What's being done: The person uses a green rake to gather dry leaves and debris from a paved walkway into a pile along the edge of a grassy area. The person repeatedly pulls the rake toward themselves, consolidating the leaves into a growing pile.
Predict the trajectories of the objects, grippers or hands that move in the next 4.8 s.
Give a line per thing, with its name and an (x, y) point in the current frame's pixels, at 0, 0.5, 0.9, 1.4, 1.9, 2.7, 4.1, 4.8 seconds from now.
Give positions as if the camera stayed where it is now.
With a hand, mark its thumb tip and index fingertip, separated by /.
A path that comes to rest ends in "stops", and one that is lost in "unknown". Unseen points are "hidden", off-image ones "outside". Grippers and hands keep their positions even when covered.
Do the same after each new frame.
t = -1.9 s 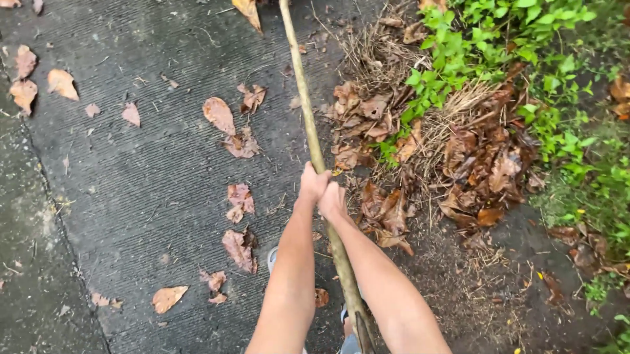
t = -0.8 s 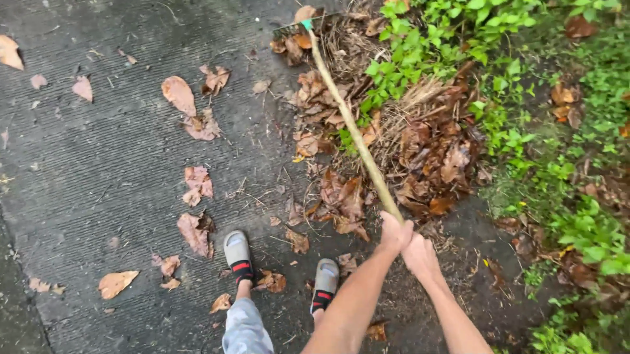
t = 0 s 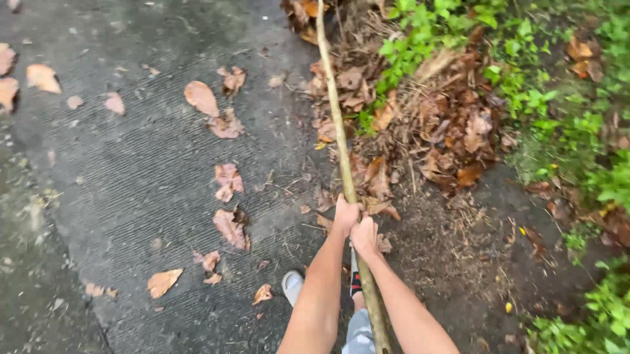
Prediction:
green rake with wooden handle: (340, 133) (310, 138) (326, 135) (338, 132) (286, 58) outside outside outside
clump of dry brown leaves: (305, 15) (279, 30) (292, 24) (305, 16) outside outside hidden outside
left hand: (364, 211)/(355, 200) (327, 182)/(318, 177) (354, 196)/(346, 204) (364, 198)/(358, 196) (313, 136)/(309, 138) outside outside outside
right hand: (355, 218)/(361, 217) (312, 192)/(315, 191) (339, 193)/(340, 194) (358, 186)/(356, 190) (302, 109)/(302, 119) outside outside outside

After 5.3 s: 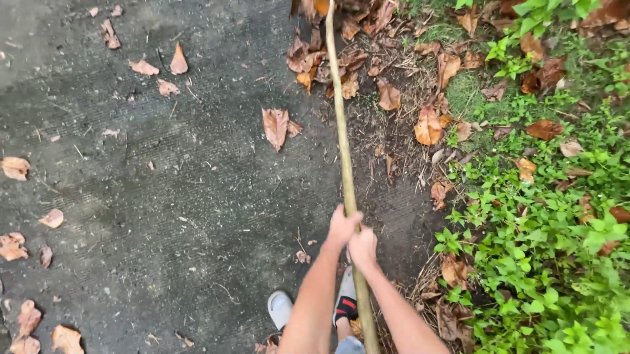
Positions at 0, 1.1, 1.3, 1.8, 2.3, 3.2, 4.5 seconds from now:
green rake with wooden handle: (345, 149) (374, 194) (367, 201) (387, 145) (406, 138) (385, 227) (331, 234)
clump of dry brown leaves: (315, 10) (356, 77) (351, 79) (378, 58) (408, 36) (374, 98) (304, 147)
left hand: (362, 216)/(353, 209) (406, 287)/(399, 283) (392, 304)/(388, 297) (395, 204)/(386, 202) (412, 203)/(398, 200) (409, 337)/(391, 315) (348, 279)/(342, 279)
right hand: (351, 225)/(347, 239) (392, 300)/(396, 294) (383, 320)/(385, 315) (397, 219)/(390, 218) (407, 222)/(403, 228) (387, 346)/(384, 352) (346, 318)/(345, 332)

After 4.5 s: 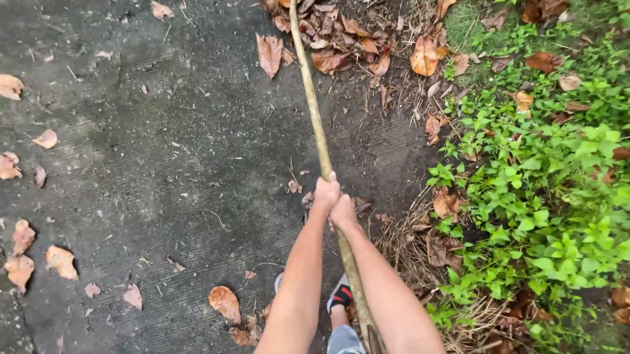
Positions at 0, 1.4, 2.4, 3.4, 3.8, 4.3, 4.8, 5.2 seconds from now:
green rake with wooden handle: (317, 123) (331, 184) (369, 242) (413, 269) (396, 316) (336, 301) (401, 319) outside
clump of dry brown leaves: (290, 18) (289, 88) (347, 117) (393, 185) (371, 232) (304, 243) (358, 252) (410, 286)
left hand: (334, 176)/(329, 182) (370, 246)/(364, 244) (394, 331)/(388, 321) (434, 348)/(417, 321) outside (363, 335)/(359, 332) outside outside
right hand: (329, 200)/(327, 214) (371, 270)/(366, 271) (385, 344)/outside outside outside outside outside outside

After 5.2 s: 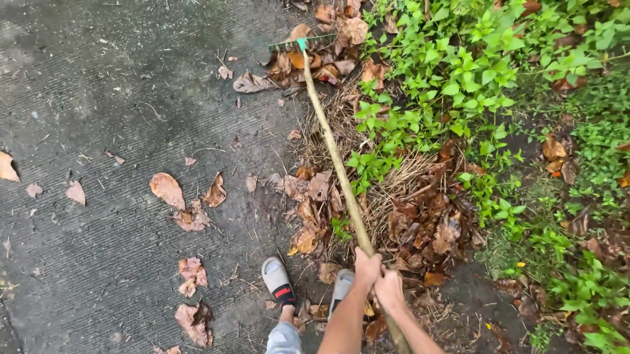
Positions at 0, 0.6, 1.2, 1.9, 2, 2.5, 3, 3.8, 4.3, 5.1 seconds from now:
green rake with wooden handle: (341, 172) (315, 99) (331, 148) (337, 160) (340, 148) (373, 141) (357, 208) (348, 225) (305, 209) (376, 271)
clump of dry brown leaves: (295, 62) outside (301, 31) (326, 27) (338, 3) (365, 35) (346, 100) (301, 109) (268, 116) (324, 167)
left hand: (377, 255)/(370, 249) (329, 146)/(325, 143) (359, 211)/(352, 215) (356, 245)/(348, 234) (356, 227)/(349, 219) (387, 196)/(375, 189) (374, 287)/(365, 277) (362, 303)/(353, 289) (339, 262)/(325, 250) outside
right hand: (373, 270)/(371, 271) (319, 151)/(321, 164) (349, 220)/(345, 237) (345, 244)/(340, 257) (341, 227)/(336, 239) (372, 196)/(367, 206) (364, 292)/(360, 297) (357, 313)/(353, 310) (323, 292)/(324, 294) outside

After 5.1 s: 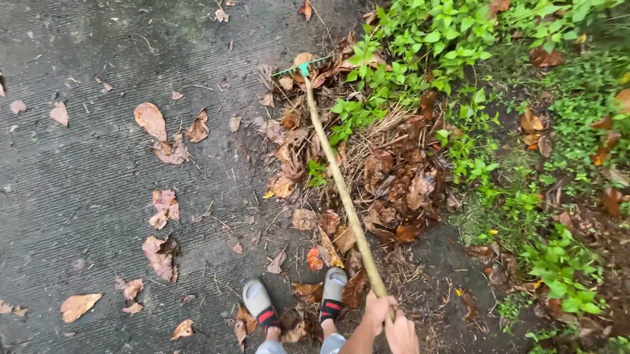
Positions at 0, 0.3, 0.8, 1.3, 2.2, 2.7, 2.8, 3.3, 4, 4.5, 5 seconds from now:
green rake with wooden handle: (344, 194) (316, 164) (228, 163) (203, 172) (220, 182) (265, 191) (273, 199) (256, 224) (214, 256) (280, 244) (293, 247)
clump of dry brown leaves: (299, 79) (270, 48) (145, 42) (119, 85) (135, 98) (177, 114) (184, 124) (160, 152) (115, 218) (166, 204) (165, 240)
left hand: (394, 300)/(386, 289) (359, 260)/(356, 251) (277, 231)/(276, 225) (268, 243)/(266, 238) (286, 232)/(284, 233) (338, 247)/(325, 244) (345, 255)/(338, 254) (332, 277)/(324, 274) (284, 273)/(281, 273) (360, 276)/(353, 273) (391, 258)/(375, 251)
right hand: (387, 308)/(392, 308) (341, 260)/(348, 255) (256, 241)/(265, 245) (225, 248)/(241, 252) (253, 270)/(267, 265) (330, 266)/(332, 265) (339, 273)/(340, 272) (324, 304)/(326, 301) (281, 330)/(286, 332) (371, 302)/(367, 293) (392, 272)/(400, 276)

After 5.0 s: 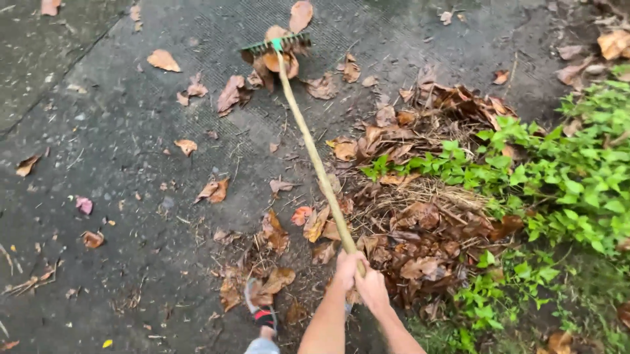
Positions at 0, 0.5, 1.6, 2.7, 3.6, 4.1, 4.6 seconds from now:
green rake with wooden handle: (320, 172) (204, 148) (296, 197) (313, 155) (305, 196) (234, 179) (287, 213)
clump of dry brown leaves: (274, 63) (123, 60) (223, 118) hidden (257, 91) (173, 104) (219, 122)
left hand: (364, 260)/(358, 245) (262, 196)/(262, 196) (355, 263)/(347, 260) (337, 204)/(325, 195) (350, 284)/(347, 279) (281, 219)/(280, 222) (343, 283)/(339, 280)
right hand: (355, 266)/(354, 278) (244, 220)/(255, 224) (351, 281)/(361, 288) (317, 224)/(319, 228) (334, 302)/(342, 291) (256, 247)/(266, 243) (328, 306)/(336, 305)

